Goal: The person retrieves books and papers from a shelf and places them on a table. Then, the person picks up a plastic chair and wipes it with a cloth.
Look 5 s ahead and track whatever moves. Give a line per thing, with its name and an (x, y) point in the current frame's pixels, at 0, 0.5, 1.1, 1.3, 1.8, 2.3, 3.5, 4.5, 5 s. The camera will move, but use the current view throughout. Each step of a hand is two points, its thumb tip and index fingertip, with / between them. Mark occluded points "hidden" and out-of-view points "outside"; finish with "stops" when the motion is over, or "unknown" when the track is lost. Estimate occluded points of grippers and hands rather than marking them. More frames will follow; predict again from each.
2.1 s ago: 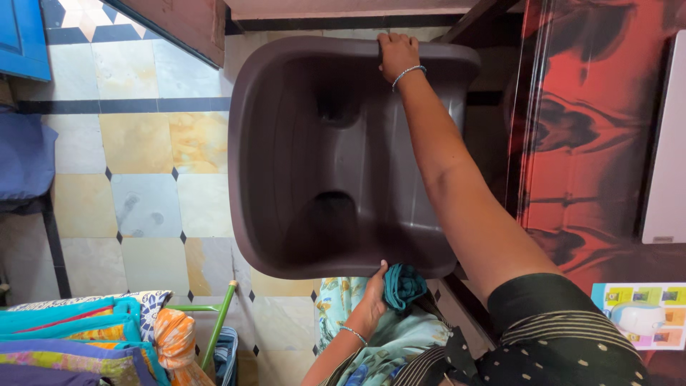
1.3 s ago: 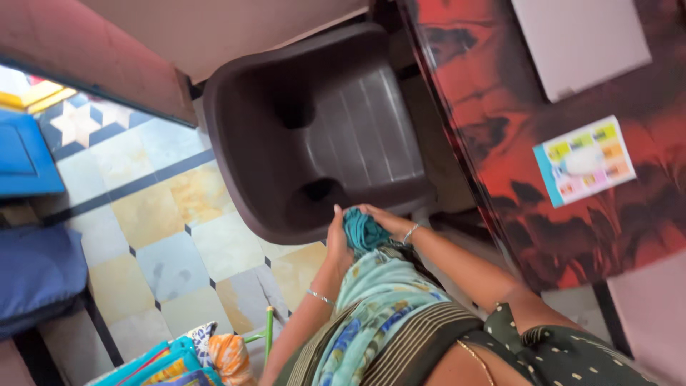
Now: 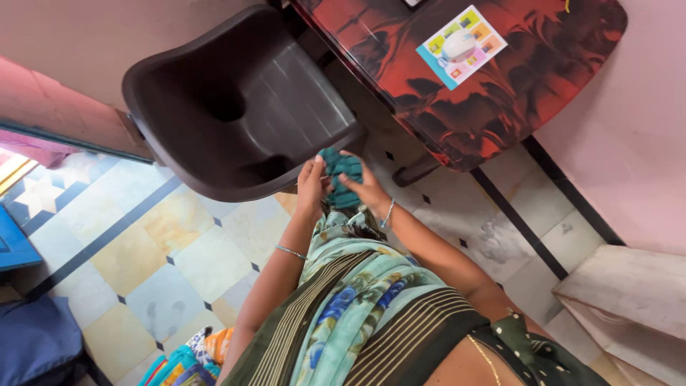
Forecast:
dark brown plastic chair: (244, 113) (245, 109) (220, 103) (220, 103) (210, 92) (215, 98) (195, 73) (186, 43) (176, 26)
teal cloth: (341, 177) (283, 160) (173, 153) (158, 122) (163, 78) (166, 120) (193, 131) (179, 64) (283, 26)
left hand: (319, 156)/(325, 167) (170, 149)/(157, 149) (189, 165)/(191, 161) (189, 167)/(192, 162) (183, 164)/(188, 163) (186, 165)/(190, 164) (136, 89)/(119, 81) (138, 89)/(119, 79) (132, 83)/(115, 74)
right hand: (342, 176)/(343, 157) (287, 164)/(293, 150) (164, 164)/(162, 139) (145, 133)/(139, 106) (139, 80)/(143, 63) (157, 125)/(159, 101) (186, 136)/(192, 121) (172, 85)/(159, 64) (275, 28)/(280, 26)

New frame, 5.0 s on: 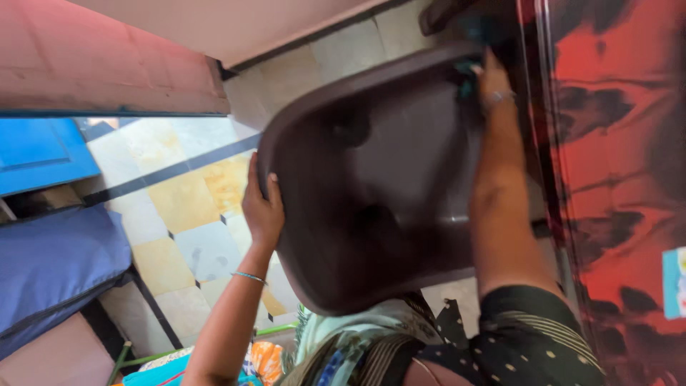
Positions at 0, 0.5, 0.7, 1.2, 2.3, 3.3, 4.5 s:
dark brown plastic chair: (375, 177) (381, 168) (377, 168) (372, 171) (368, 192) (373, 204) (353, 209)
teal cloth: (472, 66) (448, 103) (443, 104) (413, 92) (366, 143) (367, 160) (346, 141)
right hand: (460, 68)/(466, 61) (428, 118)/(456, 101) (440, 106)/(456, 95) (407, 92)/(415, 85) (360, 168)/(366, 145) (363, 183)/(368, 162) (348, 138)/(352, 134)

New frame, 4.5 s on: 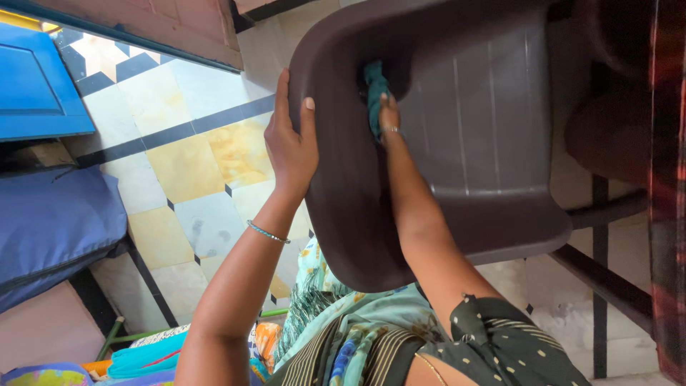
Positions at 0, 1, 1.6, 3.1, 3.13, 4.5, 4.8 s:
dark brown plastic chair: (418, 139) (415, 116) (417, 128) (432, 175) (434, 173) (426, 182) (428, 182)
teal cloth: (375, 96) (398, 77) (371, 103) (532, 220) (537, 216) (428, 195) (385, 213)
left hand: (308, 101)/(283, 73) (310, 102)/(285, 73) (309, 98)/(286, 69) (324, 192)/(292, 168) (323, 191)/(291, 168) (327, 201)/(296, 180) (330, 198)/(299, 177)
right hand: (379, 92)/(382, 89) (397, 97)/(400, 91) (372, 101)/(369, 91) (540, 222)/(549, 211) (547, 218)/(556, 209) (401, 213)/(410, 207) (367, 209)/(369, 206)

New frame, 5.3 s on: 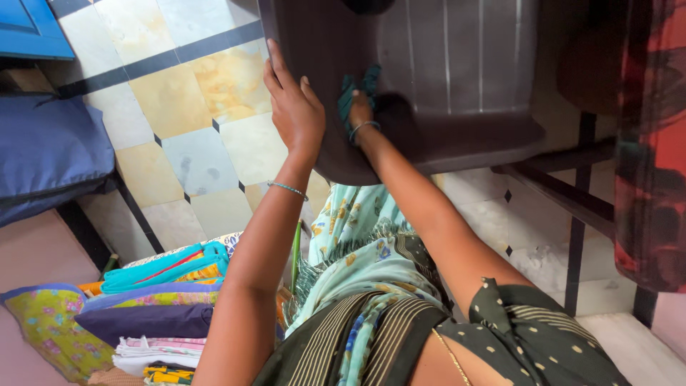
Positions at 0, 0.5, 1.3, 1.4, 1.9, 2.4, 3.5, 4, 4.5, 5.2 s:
dark brown plastic chair: (397, 64) (399, 64) (393, 61) (394, 61) (407, 65) (401, 58) (413, 84) (407, 83) (400, 59) (398, 57)
teal cloth: (357, 96) (377, 91) (400, 102) (403, 104) (386, 133) (375, 122) (452, 145) (455, 145) (398, 130) (399, 116)
left hand: (303, 80)/(269, 44) (310, 84)/(273, 47) (309, 83)/(284, 63) (310, 81)/(285, 62) (313, 76)/(301, 74) (308, 80)/(281, 56) (304, 75)/(298, 78) (303, 74)/(297, 73) (307, 82)/(269, 47) (310, 81)/(272, 48)
right hand: (357, 89)/(357, 90) (378, 85)/(380, 86) (402, 120)/(398, 118) (393, 120)/(389, 119) (378, 114)/(369, 110) (378, 88)/(365, 104) (424, 177)/(431, 146) (425, 141)/(433, 148) (387, 136)/(388, 133) (385, 119)/(381, 117)

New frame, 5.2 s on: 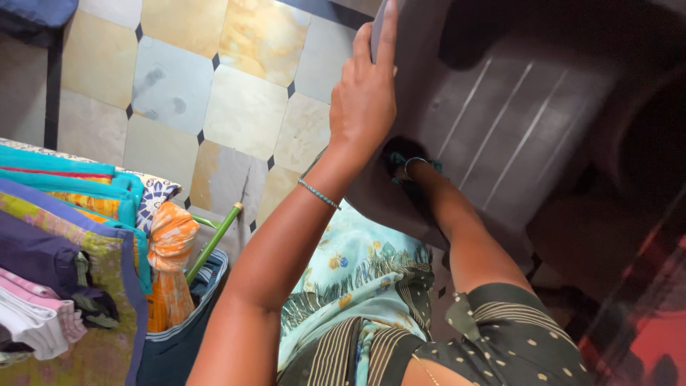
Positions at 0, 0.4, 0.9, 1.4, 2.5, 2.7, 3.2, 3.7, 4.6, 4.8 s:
dark brown plastic chair: (466, 113) (472, 117) (492, 106) (492, 106) (492, 106) (492, 106) (492, 106) (492, 106) (469, 123) (476, 120)
teal cloth: (407, 166) (421, 192) (428, 217) (407, 195) outside outside outside outside outside (634, 5)
left hand: (389, 73)/(387, 8) (387, 71)/(383, 6) (422, 112)/(412, 54) (375, 155)/(372, 150) outside outside outside outside outside (601, 11)/(652, 14)
right hand: (394, 162)/(390, 158) (413, 193)/(403, 185) (474, 204)/(467, 186) (488, 216)/(498, 196) outside outside outside outside (369, 119)/(362, 146) (375, 117)/(367, 136)

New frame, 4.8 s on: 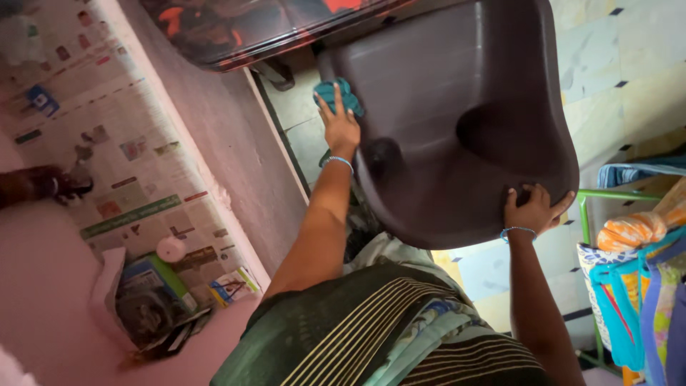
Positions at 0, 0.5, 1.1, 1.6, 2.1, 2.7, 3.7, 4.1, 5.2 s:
dark brown plastic chair: (450, 123) (453, 129) (451, 125) (456, 131) (427, 130) (439, 133) (438, 133) (436, 137) (430, 125)
teal cloth: (337, 99) (327, 73) (369, 162) (334, 79) (335, 63) (453, 17) (382, 39) (458, 52) (353, 146)
left hand: (350, 112)/(335, 85) (339, 89)/(331, 63) (378, 176)/(373, 156) (347, 79)/(341, 64) (362, 63)/(349, 43) (471, 38)/(483, 10) (409, 28)/(386, 14) (478, 80)/(484, 57) (372, 154)/(370, 152)
right hand: (512, 194)/(526, 190) (515, 195)/(528, 189) (514, 193)/(525, 189) (521, 176)/(538, 171) (528, 63)/(555, 50) (532, 64)/(559, 51) (530, 61)/(555, 49) (533, 61)/(557, 50) (521, 86)/(554, 60)

